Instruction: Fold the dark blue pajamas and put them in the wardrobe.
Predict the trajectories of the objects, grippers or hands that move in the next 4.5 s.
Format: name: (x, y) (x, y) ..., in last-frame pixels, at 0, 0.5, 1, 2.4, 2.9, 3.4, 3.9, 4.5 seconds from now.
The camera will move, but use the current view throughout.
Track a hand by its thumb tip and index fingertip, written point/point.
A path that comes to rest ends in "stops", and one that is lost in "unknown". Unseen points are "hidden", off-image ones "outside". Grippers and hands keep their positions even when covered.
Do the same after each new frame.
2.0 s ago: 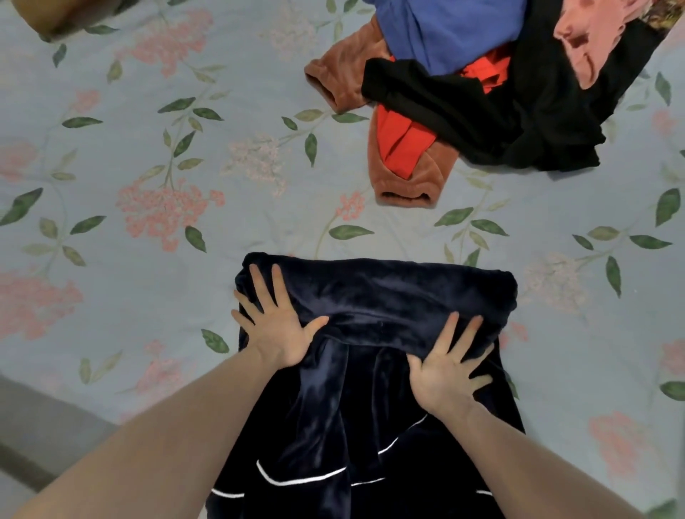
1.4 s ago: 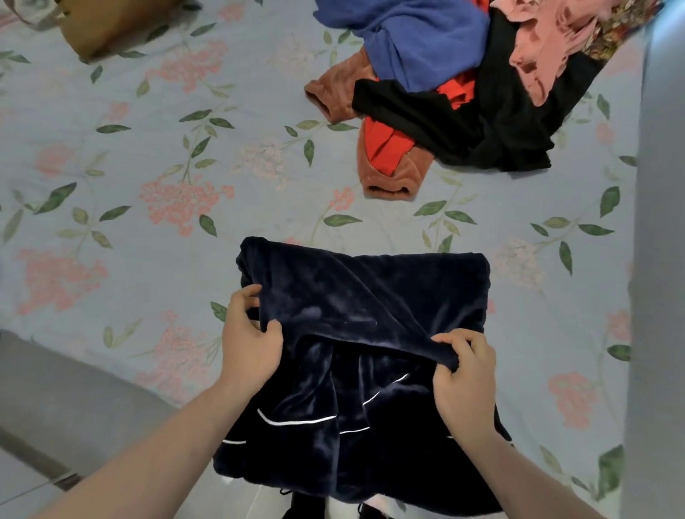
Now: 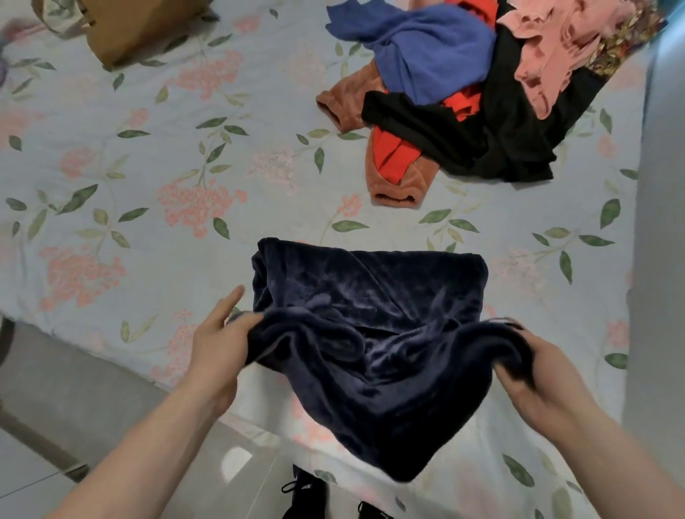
dark blue velvet pajamas: (380, 342) (367, 282) (369, 281) (363, 279) (363, 282) (366, 276) (289, 267) (288, 280)
left hand: (261, 315)/(248, 284) (261, 213)/(258, 221) (351, 266)/(346, 249) (332, 257)/(332, 248) (334, 255)/(333, 246) (369, 274)/(377, 253) (271, 219)/(283, 233) (270, 277)/(234, 244)
right hand: (500, 338)/(488, 327) (463, 252)/(483, 243) (413, 270)/(433, 254) (435, 261)/(445, 241) (454, 265)/(463, 262) (446, 254)/(456, 242) (307, 261)/(311, 220) (297, 264)/(326, 225)

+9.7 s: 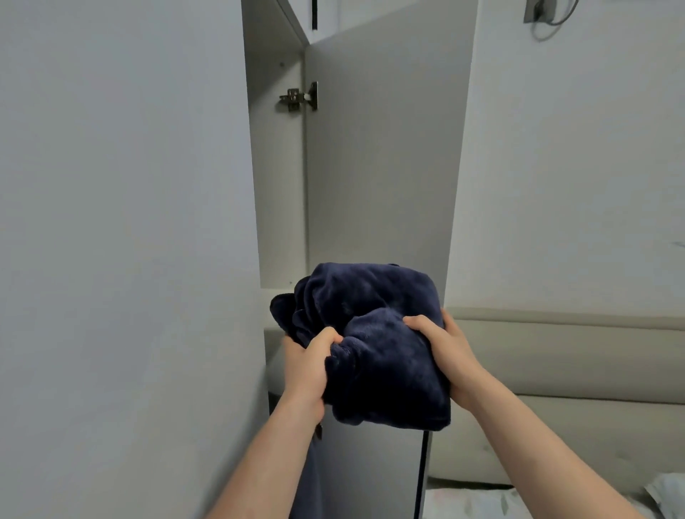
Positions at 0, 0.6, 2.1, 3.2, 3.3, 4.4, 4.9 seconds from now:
dark blue velvet pajamas: (372, 342) (314, 247) (211, 268) (181, 268) (186, 265) (252, 269) (252, 269)
left hand: (339, 342)/(324, 335) (283, 277)/(253, 272) (264, 315)/(243, 312) (266, 318)/(245, 316) (267, 317)/(246, 316) (305, 337)/(292, 324) (375, 394)/(375, 369)
right hand: (402, 318)/(410, 305) (320, 246)/(324, 232) (194, 255)/(186, 252) (172, 252)/(167, 247) (182, 250)/(176, 245) (343, 364)/(336, 340) (438, 478)/(436, 445)

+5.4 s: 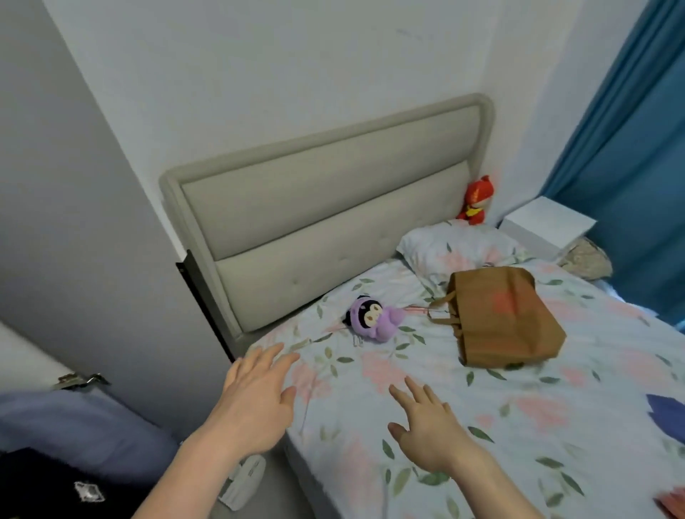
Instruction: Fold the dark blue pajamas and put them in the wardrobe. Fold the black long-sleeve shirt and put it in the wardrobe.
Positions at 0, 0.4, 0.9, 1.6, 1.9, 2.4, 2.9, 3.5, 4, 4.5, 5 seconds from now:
left hand: (292, 377)/(298, 340) (394, 479)/(406, 436) outside outside outside outside outside outside outside outside unknown
right hand: (391, 416)/(392, 380) outside outside unknown

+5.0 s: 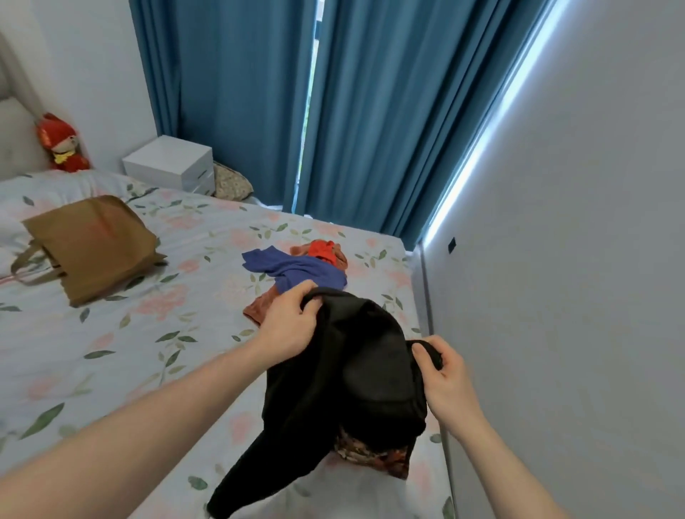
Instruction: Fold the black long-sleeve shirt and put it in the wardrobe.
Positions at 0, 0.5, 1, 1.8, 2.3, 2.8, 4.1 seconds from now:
black long-sleeve shirt with teddy bear print: (342, 385) (362, 293) (358, 358) (282, 462) (268, 450) (377, 484) (449, 514)
left hand: (315, 298)/(319, 304) (224, 117)/(225, 137) (317, 361)/(319, 282) (282, 356)/(305, 364) (278, 312)/(299, 325) (280, 341)/(286, 358) (337, 443)/(313, 490)
right hand: (416, 346)/(408, 354) (537, 175)/(511, 192) (451, 161)/(436, 207) (369, 417)/(381, 371) (363, 471)/(370, 497) (545, 430)/(557, 455) (546, 407)/(553, 409)

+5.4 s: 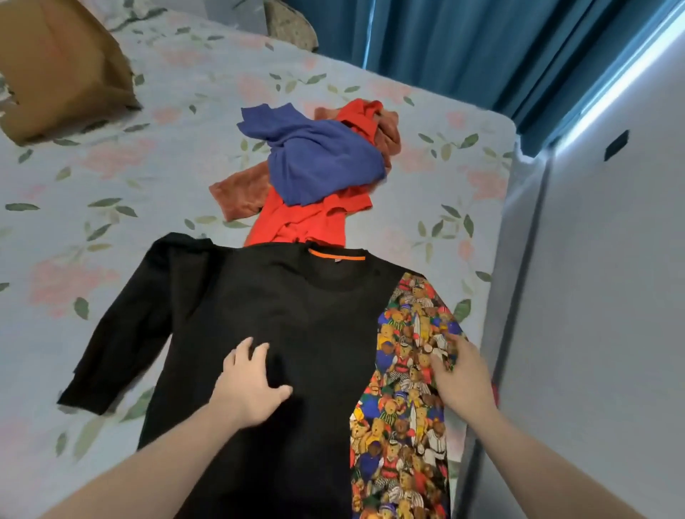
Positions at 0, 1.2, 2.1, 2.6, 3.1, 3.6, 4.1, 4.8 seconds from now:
black long-sleeve shirt with teddy bear print: (300, 380) (319, 354) (331, 347) (310, 374) (299, 396) (286, 413) (287, 414) (277, 389)
left hand: (293, 383)/(262, 339) (371, 377)/(294, 337) (367, 377)/(290, 337) (325, 366)/(289, 338) (330, 387)/(288, 343) (298, 418)/(275, 377) (301, 421)/(280, 378) (132, 357)/(88, 333)
right hand: (429, 355)/(442, 338) (493, 366)/(496, 390) (469, 290)/(466, 268) (461, 391)/(436, 394) (385, 407)/(434, 416) (432, 491)/(421, 464) (354, 467)/(372, 427) (261, 421)/(317, 370)

